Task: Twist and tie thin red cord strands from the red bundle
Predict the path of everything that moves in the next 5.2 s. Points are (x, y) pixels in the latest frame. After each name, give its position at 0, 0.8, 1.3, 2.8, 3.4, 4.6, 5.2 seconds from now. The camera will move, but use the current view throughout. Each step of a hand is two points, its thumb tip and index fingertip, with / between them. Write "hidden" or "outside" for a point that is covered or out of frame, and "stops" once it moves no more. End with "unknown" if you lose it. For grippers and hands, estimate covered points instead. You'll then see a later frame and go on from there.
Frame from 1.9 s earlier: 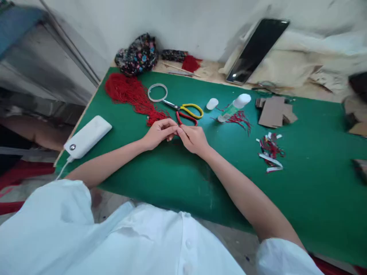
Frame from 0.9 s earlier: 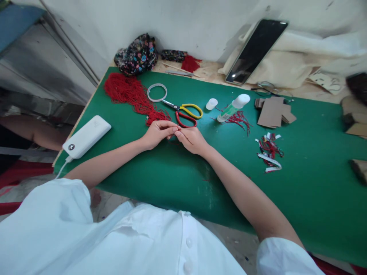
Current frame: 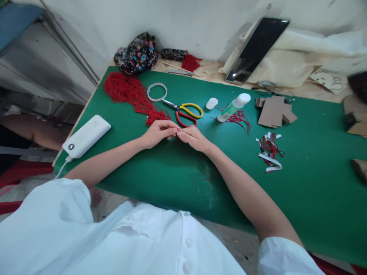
left hand: (178, 130)/(179, 130) (179, 125)/(176, 129) stops
right hand: (177, 132)/(186, 142) (173, 131)/(173, 141) (172, 132)/(181, 143) (175, 131)/(177, 140) (174, 130)/(178, 140) (171, 133)/(172, 139) (171, 133)/(172, 139)

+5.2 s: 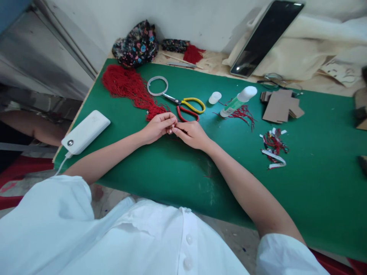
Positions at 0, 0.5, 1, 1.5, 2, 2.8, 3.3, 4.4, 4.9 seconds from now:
small twisted red cord piece: (174, 125) (174, 126) (174, 125) (175, 125) (176, 125) (179, 127) (183, 127) (198, 131) (197, 136)
left hand: (180, 117)/(174, 123) (180, 117)/(175, 123) (181, 118)/(174, 123) (180, 118)/(174, 123) (179, 118)/(174, 123) (180, 121)/(177, 124) (184, 125)/(183, 127) (197, 131)/(200, 128) (199, 135)/(198, 137)
right hand: (172, 129)/(173, 135) (172, 129)/(174, 135) (172, 129)/(174, 135) (172, 129)/(175, 135) (176, 127)/(180, 138) (181, 120)/(182, 133) (180, 130)/(179, 138) (195, 132)/(192, 140) (191, 138)/(194, 146)

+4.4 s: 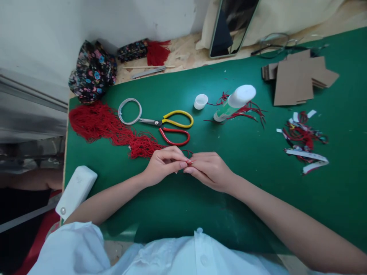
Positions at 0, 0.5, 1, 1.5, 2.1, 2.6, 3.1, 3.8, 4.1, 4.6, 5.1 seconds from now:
small twisted red cord piece: (189, 163) (189, 170) (186, 162) (186, 162) (186, 163) (187, 163) (187, 163) (187, 163) (188, 163) (189, 174) (191, 181)
left hand: (187, 166)/(189, 161) (190, 173)/(190, 174) (185, 162)/(184, 165) (186, 161)/(185, 165) (185, 164)/(182, 166) (186, 164)/(184, 166) (187, 165)/(185, 166) (187, 164)/(184, 166) (188, 165)/(185, 166) (190, 176)/(189, 180) (188, 220)/(183, 231)
right hand: (185, 169)/(186, 173) (182, 178)/(192, 177) (183, 170)/(189, 166) (187, 167)/(187, 167) (186, 168)/(190, 165) (187, 167)/(190, 165) (188, 164)/(191, 160) (188, 163)/(189, 163) (188, 163)/(190, 164) (191, 174)/(193, 174) (186, 160)/(181, 157)

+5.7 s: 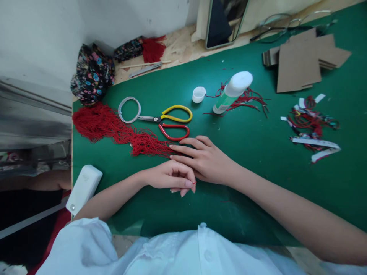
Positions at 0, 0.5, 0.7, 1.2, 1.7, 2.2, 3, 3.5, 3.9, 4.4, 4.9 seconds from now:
small twisted red cord piece: (193, 184) (192, 174) (188, 165) (181, 153) (177, 148) stops
thin red cord strand: hidden (179, 147) (185, 145) (188, 148) (184, 153) (188, 150) (195, 150) (185, 154) (186, 155) (189, 153) (191, 153)
left hand: (195, 185)/(192, 191) (194, 174)/(192, 180) (188, 164)/(189, 170) (180, 154)/(182, 158) (178, 146)/(179, 152) (182, 148)/(180, 154) stops
right hand: (181, 166)/(172, 157) (187, 152)/(176, 147) (191, 145)/(184, 146) (196, 142)/(193, 145) (191, 154)/(185, 155) (196, 142)/(192, 144) (213, 128)/(217, 123) (189, 155)/(183, 153) (188, 157)/(187, 159) (192, 152)/(212, 159) (200, 149)/(216, 156)

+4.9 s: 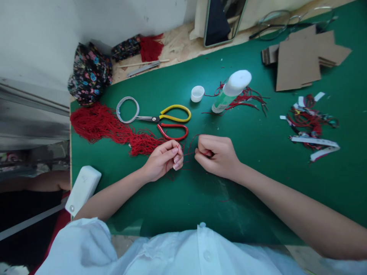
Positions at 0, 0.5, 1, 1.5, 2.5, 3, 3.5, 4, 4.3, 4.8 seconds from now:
thin red cord strand: (190, 154) (189, 154) (185, 153) (187, 146) (185, 152) (185, 151) (184, 150) (183, 153) stops
right hand: (199, 149)/(215, 156) (193, 154)/(213, 160) (187, 155)/(187, 157) (194, 147)/(188, 138) (187, 156)/(186, 159) (187, 154)/(188, 153) (189, 160)/(176, 153) (186, 157)/(181, 154) (186, 156)/(185, 157) (186, 153)/(190, 154)

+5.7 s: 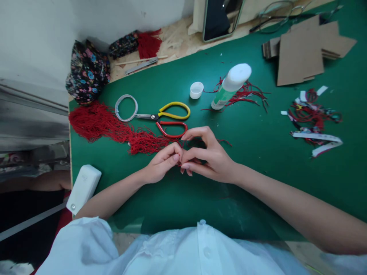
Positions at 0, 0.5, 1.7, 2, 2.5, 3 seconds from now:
small twisted red cord piece: (179, 160) (181, 157) (183, 151) (182, 153) (185, 156) (184, 156)
thin red cord strand: (181, 164) (184, 159) (186, 150) (186, 154) (187, 150) (187, 150)
right hand: (182, 164)/(183, 162) (183, 160)/(185, 158) (189, 150)/(188, 151) (178, 167)/(188, 158) (179, 164)/(191, 163) (184, 157)/(193, 164)

